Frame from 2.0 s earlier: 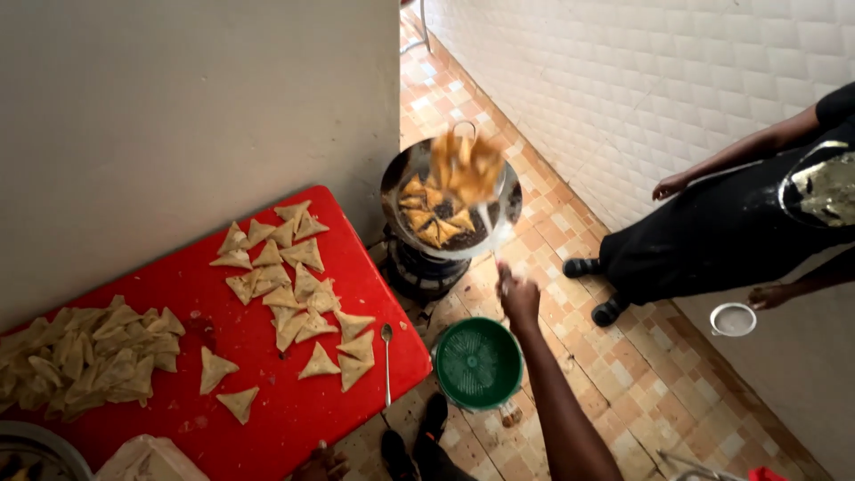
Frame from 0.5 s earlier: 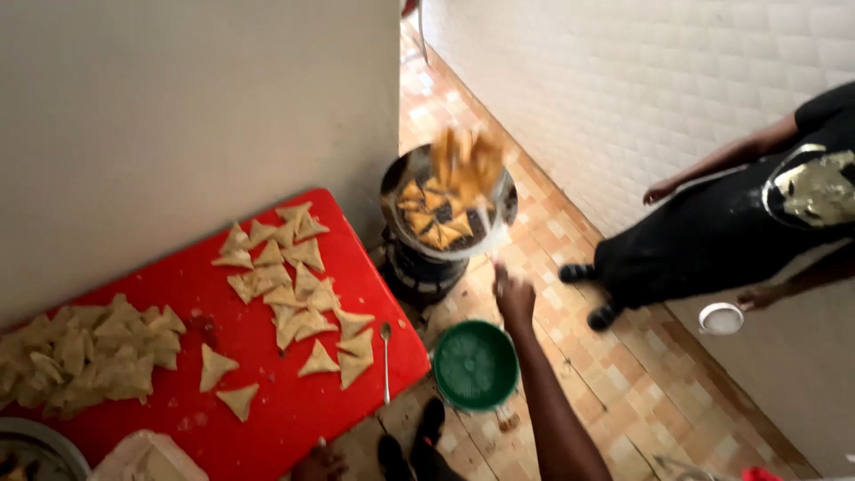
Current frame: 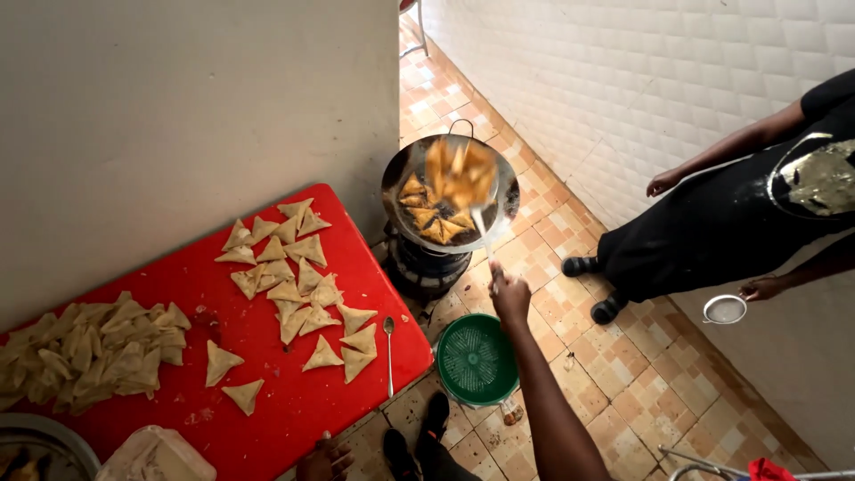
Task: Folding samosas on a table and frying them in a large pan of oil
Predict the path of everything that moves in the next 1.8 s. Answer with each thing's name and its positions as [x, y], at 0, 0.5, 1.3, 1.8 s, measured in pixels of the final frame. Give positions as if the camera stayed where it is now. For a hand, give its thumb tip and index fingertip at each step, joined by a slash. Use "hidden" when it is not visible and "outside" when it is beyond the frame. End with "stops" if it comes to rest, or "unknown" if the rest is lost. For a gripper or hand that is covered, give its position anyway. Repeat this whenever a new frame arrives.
wire skimmer with pink handle: [476, 210] [510, 244] [504, 376] [531, 372]
large batch of fried samosas: [461, 172] [498, 202] [476, 353] [476, 353]
left hand: [325, 429]/[351, 436] [326, 424]/[328, 436] [312, 445]/[320, 445] [328, 429]/[324, 446]
right hand: [496, 259]/[491, 288] [530, 311]/[529, 343] [503, 414]/[506, 423] [531, 432]/[534, 404]

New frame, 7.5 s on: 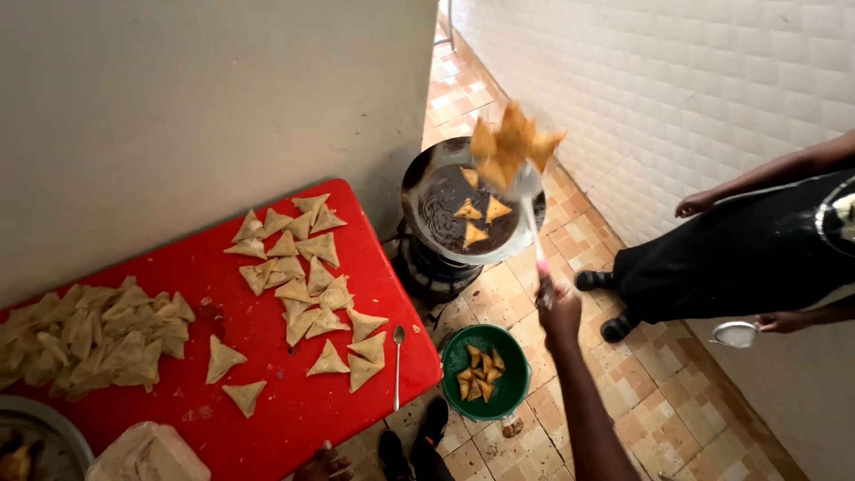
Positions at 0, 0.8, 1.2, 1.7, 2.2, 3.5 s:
wire skimmer with pink handle: [525, 198] [501, 218] [537, 136] [506, 223] [511, 209] [513, 390]
batch of fried samosas: [512, 147] [484, 175] [527, 74] [488, 178] [492, 165] [486, 372]
right hand: [541, 270]/[539, 294] [517, 279]/[514, 301] [555, 226]/[547, 254] [521, 274]/[518, 303] [523, 268]/[520, 294] [515, 444]/[519, 451]

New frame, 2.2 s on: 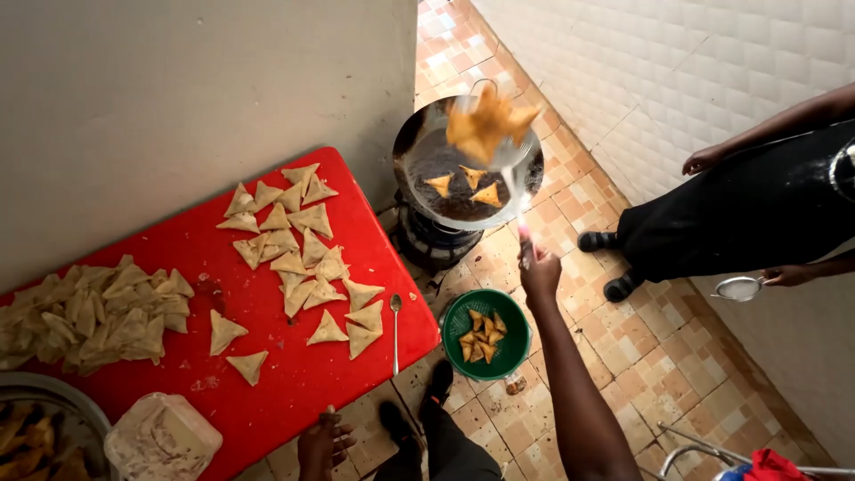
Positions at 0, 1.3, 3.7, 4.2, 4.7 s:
wire skimmer with pink handle: [509, 172] [516, 352] [472, 176] [481, 181] [496, 185]
batch of fried samosas: [489, 126] [490, 336] hidden hidden hidden
small batch of four fried samosas: [465, 186] [465, 186] [443, 144] [450, 146] [468, 144]
right hand: [522, 233]/[519, 259] [519, 403]/[523, 409] [492, 219]/[496, 234] [506, 239]/[508, 255] [511, 248]/[513, 262]

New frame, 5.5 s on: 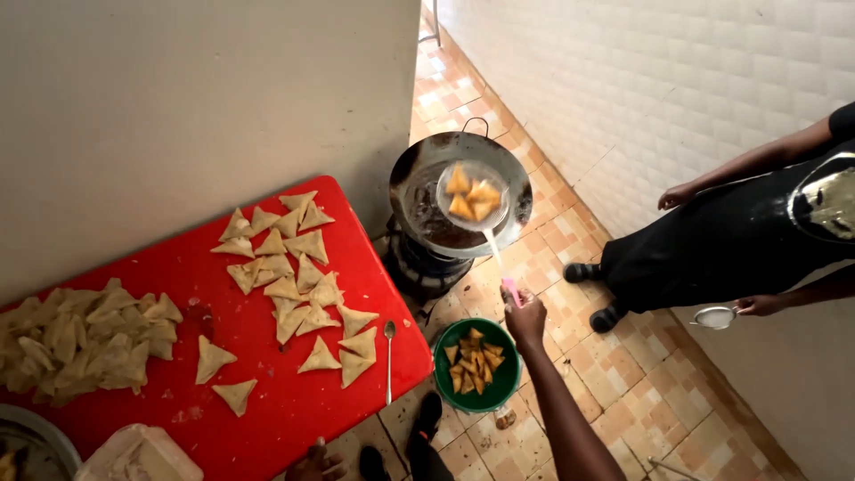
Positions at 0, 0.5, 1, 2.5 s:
wire skimmer with pink handle: [488, 231] [508, 198] [531, 148] [533, 348]
small batch of four fried samosas: [472, 196] [496, 149] [520, 86] [528, 306]
left hand: [312, 432]/[315, 435] [319, 435]/[331, 439] [313, 426]/[325, 433] [318, 425]/[325, 444]
right hand: [503, 286]/[503, 299] [520, 270]/[516, 282] [536, 231]/[536, 252] [530, 407]/[530, 423]

